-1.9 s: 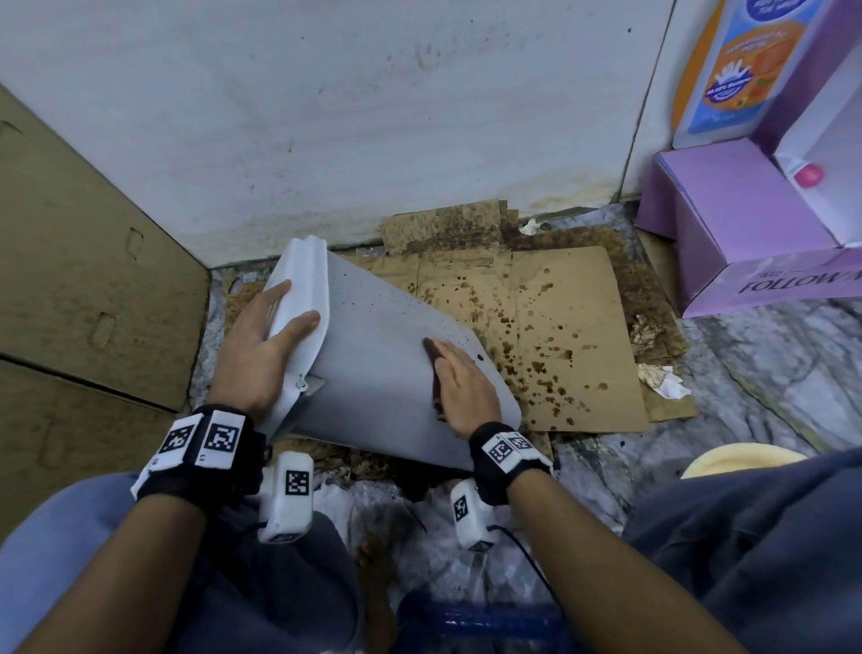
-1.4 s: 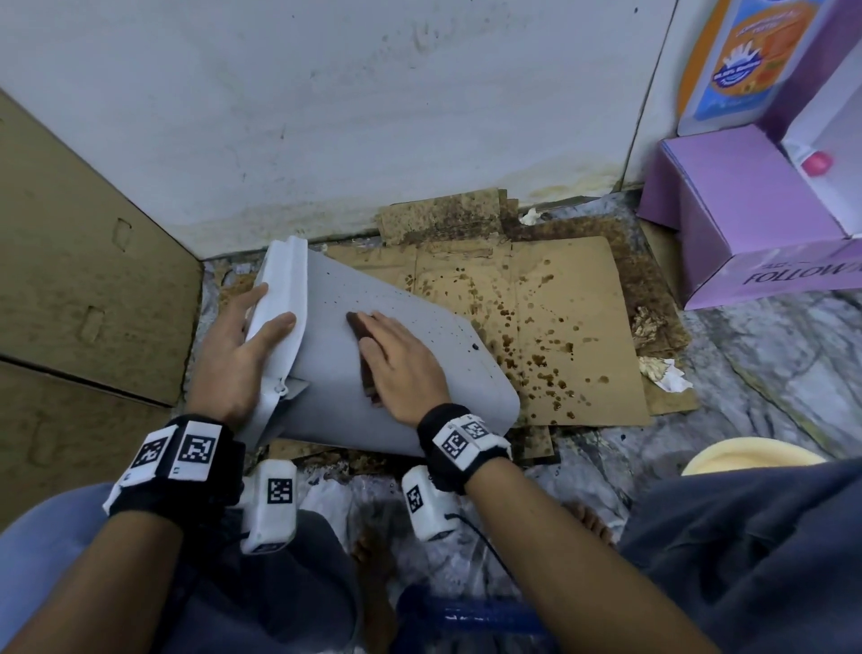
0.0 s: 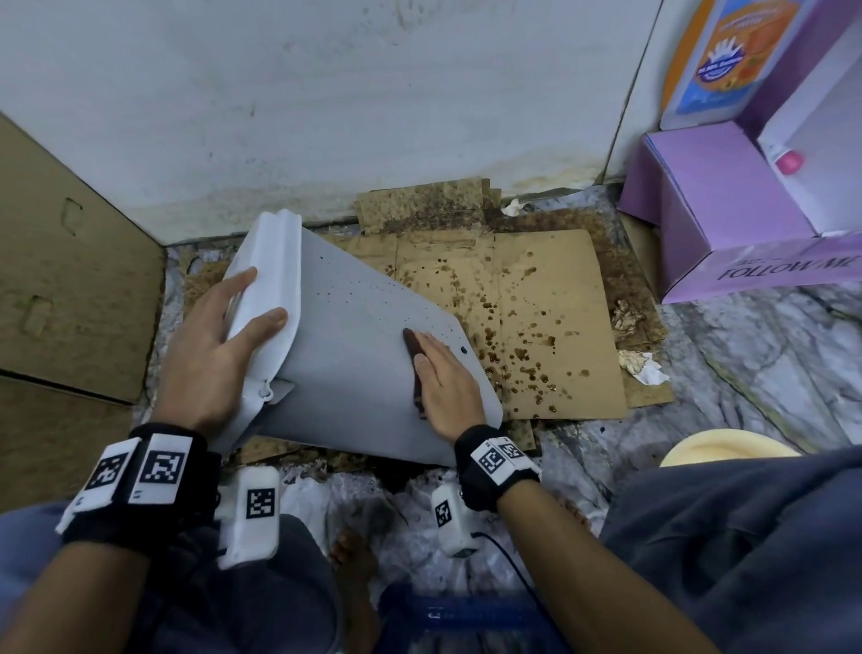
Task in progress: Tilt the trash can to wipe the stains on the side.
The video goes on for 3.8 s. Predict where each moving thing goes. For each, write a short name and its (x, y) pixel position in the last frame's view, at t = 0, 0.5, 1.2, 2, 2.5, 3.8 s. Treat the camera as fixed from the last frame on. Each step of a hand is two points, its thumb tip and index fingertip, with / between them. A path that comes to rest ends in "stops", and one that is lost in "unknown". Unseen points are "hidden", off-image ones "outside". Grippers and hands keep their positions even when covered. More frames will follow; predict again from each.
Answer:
gray pedal trash can with white lid: (343, 345) (348, 344) (332, 349) (344, 363) (333, 366) (334, 360)
dark brown cloth: (415, 364) (439, 362) (443, 363) (302, 363) (374, 360) (391, 354)
left hand: (276, 309)/(260, 266) (271, 306)/(257, 262) (253, 310)/(237, 268) (263, 331)/(234, 314) (273, 353)/(238, 303) (257, 336)/(228, 293)
right hand: (421, 355)/(416, 330) (443, 363)/(441, 343) (447, 363)/(443, 345) (298, 356)/(295, 317) (372, 359)/(376, 326) (394, 351)/(394, 322)

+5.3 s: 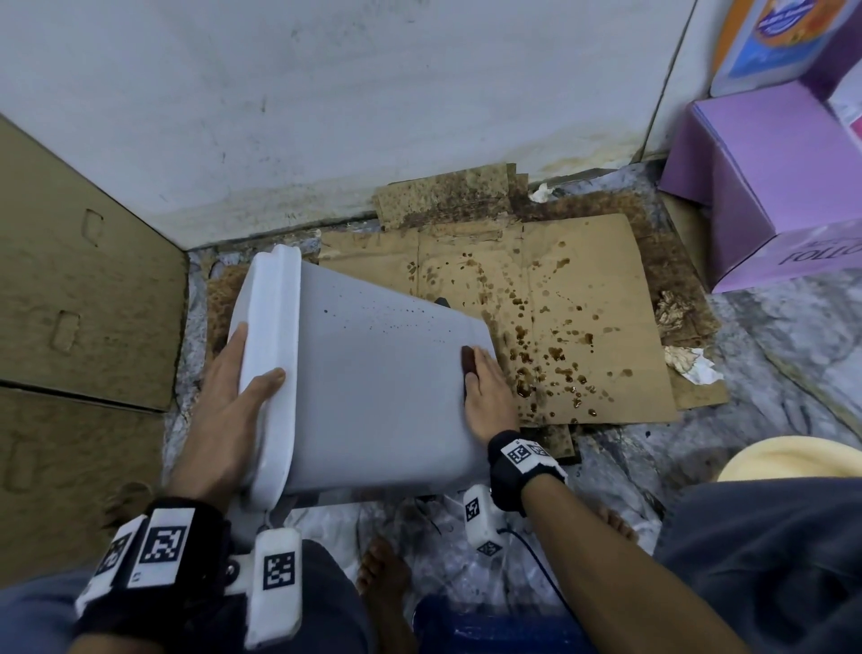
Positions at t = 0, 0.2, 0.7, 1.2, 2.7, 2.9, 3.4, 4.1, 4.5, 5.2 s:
gray pedal trash can with white lid: (353, 378) (358, 376) (364, 389) (357, 392) (354, 398) stops
dark brown cloth: (469, 365) (425, 367) (339, 346) (318, 345) (403, 330) (399, 333) (435, 342) (432, 347) (417, 344) (454, 341)
left hand: (273, 367)/(240, 316) (281, 367)/(250, 313) (298, 365)/(253, 314) (287, 336)/(250, 327) (274, 336)/(246, 300) (276, 336)/(247, 301) (272, 341)/(242, 304) (273, 346)/(241, 308) (275, 344)/(240, 307) (280, 347)/(245, 307)
right hand: (472, 372)/(477, 346) (432, 375)/(430, 342) (344, 357)/(339, 316) (317, 348)/(312, 306) (397, 338)/(403, 301) (388, 344)/(399, 307) (432, 356)/(427, 342) (425, 361)/(426, 331) (407, 352)/(422, 314) (447, 334)/(458, 311)

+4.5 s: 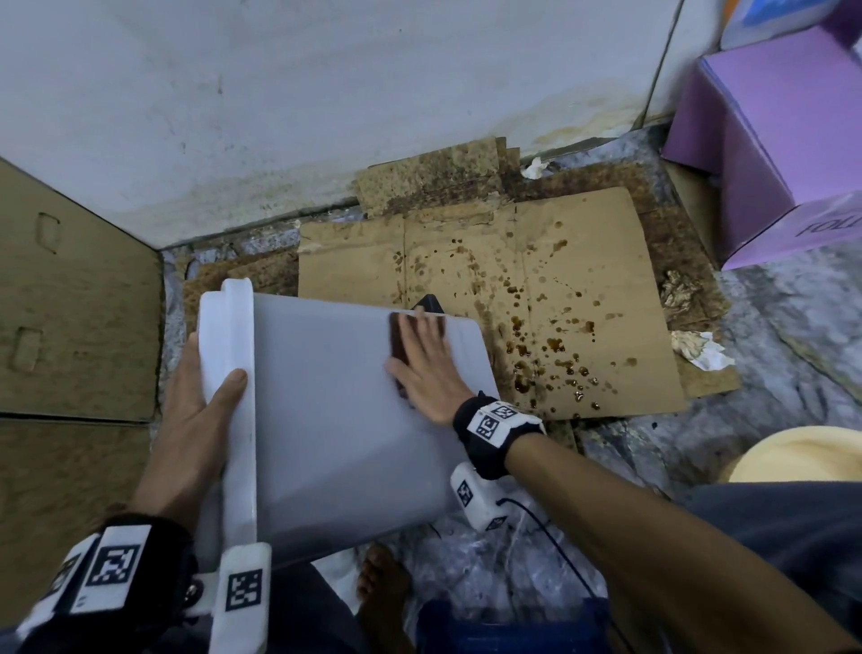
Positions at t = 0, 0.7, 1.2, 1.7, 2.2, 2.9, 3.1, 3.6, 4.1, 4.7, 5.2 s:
gray pedal trash can with white lid: (334, 421) (338, 421) (340, 427) (332, 432) (330, 426) (322, 315) (332, 326) (341, 341) (350, 347) (358, 353) (343, 368)
dark brown cloth: (403, 348) (444, 340) (288, 348) (381, 335) (386, 331) (376, 256) (374, 282) (346, 334) (293, 322) (309, 325) (309, 290)
left hand: (236, 366)/(197, 324) (243, 369)/(201, 325) (236, 374)/(198, 331) (268, 340)/(200, 319) (247, 352)/(198, 326) (265, 313)/(189, 199) (267, 345)/(199, 237) (192, 246)/(211, 246) (221, 249)/(198, 208) (251, 256)/(199, 204) (252, 279)/(202, 222)
right hand: (391, 359)/(407, 315) (436, 334)/(447, 306) (278, 381)/(267, 325) (382, 333)/(377, 300) (390, 333)/(381, 299) (388, 256)/(372, 205) (387, 290)/(371, 239) (368, 356)/(337, 302) (291, 350)/(280, 289) (291, 355)/(291, 281) (293, 306)/(295, 237)

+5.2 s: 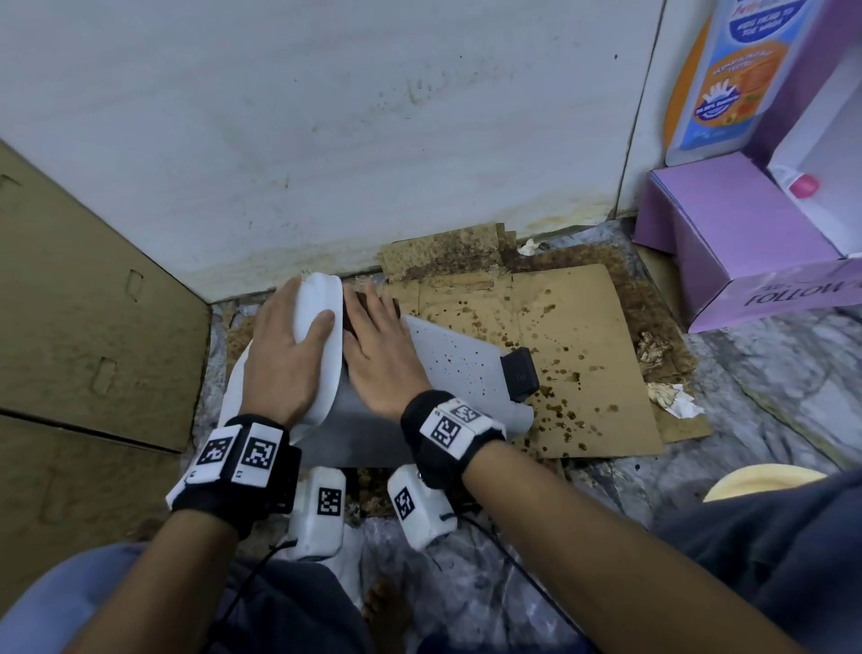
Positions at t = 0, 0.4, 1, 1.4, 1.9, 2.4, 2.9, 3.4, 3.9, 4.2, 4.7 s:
dark brown cloth: (356, 321) (346, 350) (381, 349) (434, 359) (372, 357) (466, 369) (457, 364) (461, 343) (474, 357) (476, 336) (470, 338)
left hand: (322, 309)/(291, 273) (311, 320)/(282, 281) (318, 319)/(288, 282) (336, 310)/(304, 274) (325, 311)/(294, 277) (317, 313)/(289, 278) (324, 314)/(294, 276) (317, 324)/(286, 284) (329, 317)/(299, 277) (353, 326)/(320, 280) (320, 335)/(292, 293)
right hand: (345, 330)/(349, 285) (337, 369)/(337, 321) (377, 361)/(382, 319) (432, 369)/(439, 333) (374, 372)/(372, 327) (464, 378)/(473, 347) (456, 372)/(465, 340) (461, 350)/(468, 327) (474, 371)/(479, 340) (478, 343)/(478, 331) (473, 340)/(472, 340)

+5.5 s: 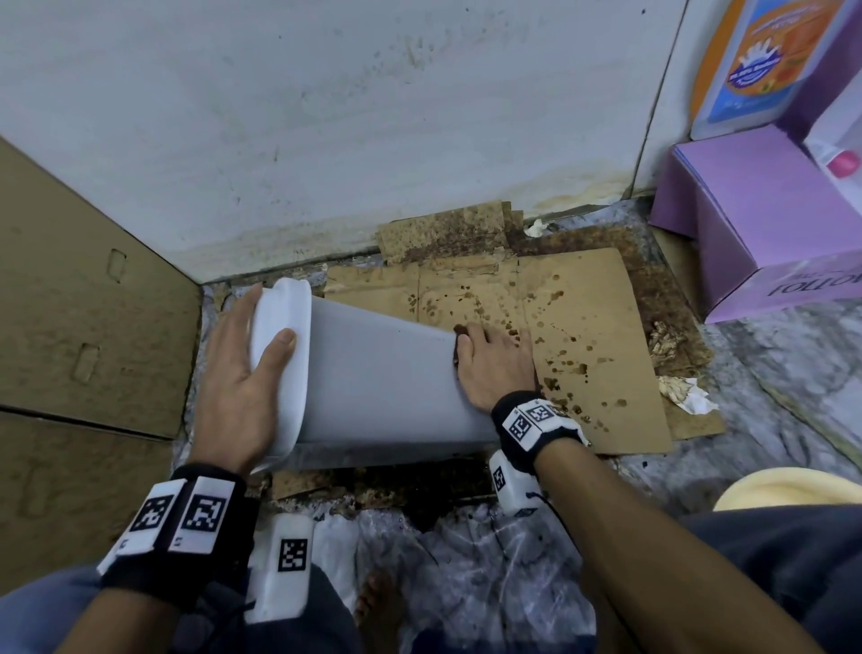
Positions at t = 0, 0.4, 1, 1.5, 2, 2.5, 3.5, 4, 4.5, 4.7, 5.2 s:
dark brown cloth: (461, 334) (417, 343) (341, 321) (373, 324) (343, 383) (456, 396) (468, 395) (459, 425) (463, 411) (464, 412) (517, 434)
left hand: (285, 333)/(256, 284) (281, 330)/(252, 283) (289, 335)/(259, 284) (285, 331)/(257, 283) (256, 319)/(230, 283) (255, 311)/(232, 274) (260, 308)/(236, 270) (248, 313)/(226, 274) (268, 301)/(243, 265) (275, 301)/(249, 262) (297, 300)/(269, 260)
right hand: (464, 336)/(467, 332) (419, 352)/(422, 314) (348, 326)/(349, 294) (370, 330)/(368, 310) (338, 409)/(339, 352) (452, 416)/(463, 373) (475, 423)/(471, 377) (471, 460)/(478, 401) (458, 423)/(477, 384) (465, 420)/(483, 382) (535, 432)/(540, 403)

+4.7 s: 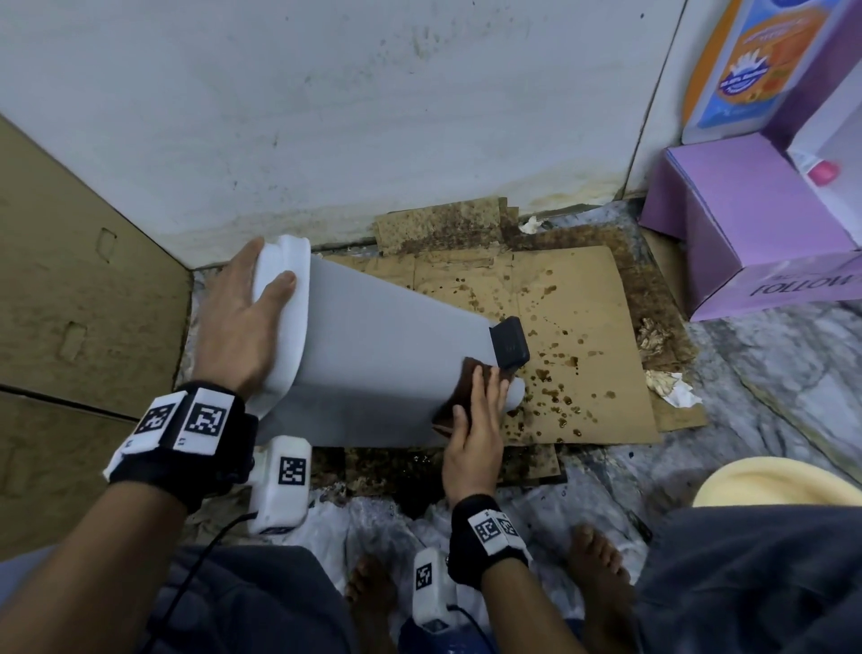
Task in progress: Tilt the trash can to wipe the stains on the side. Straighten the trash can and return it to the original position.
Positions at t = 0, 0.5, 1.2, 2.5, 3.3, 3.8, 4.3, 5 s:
gray pedal trash can with white lid: (364, 351) (372, 352) (350, 363) (374, 397) (407, 253) (418, 271) (420, 294) (434, 292)
dark brown cloth: (462, 394) (511, 419) (399, 237) (399, 313) (494, 230) (514, 292) (522, 348) (547, 290)
left hand: (282, 273)/(255, 236) (303, 273)/(275, 233) (269, 296)/(249, 241) (311, 366)/(250, 324) (369, 245)/(331, 179) (401, 317)/(368, 236) (412, 378)/(376, 285) (406, 324)/(373, 254)
right hand: (462, 402)/(482, 365) (529, 416)/(535, 389) (395, 191)/(379, 190) (340, 295)/(342, 257) (437, 225)/(450, 147) (471, 294)/(484, 219) (479, 366)/(484, 277) (552, 252)/(549, 254)

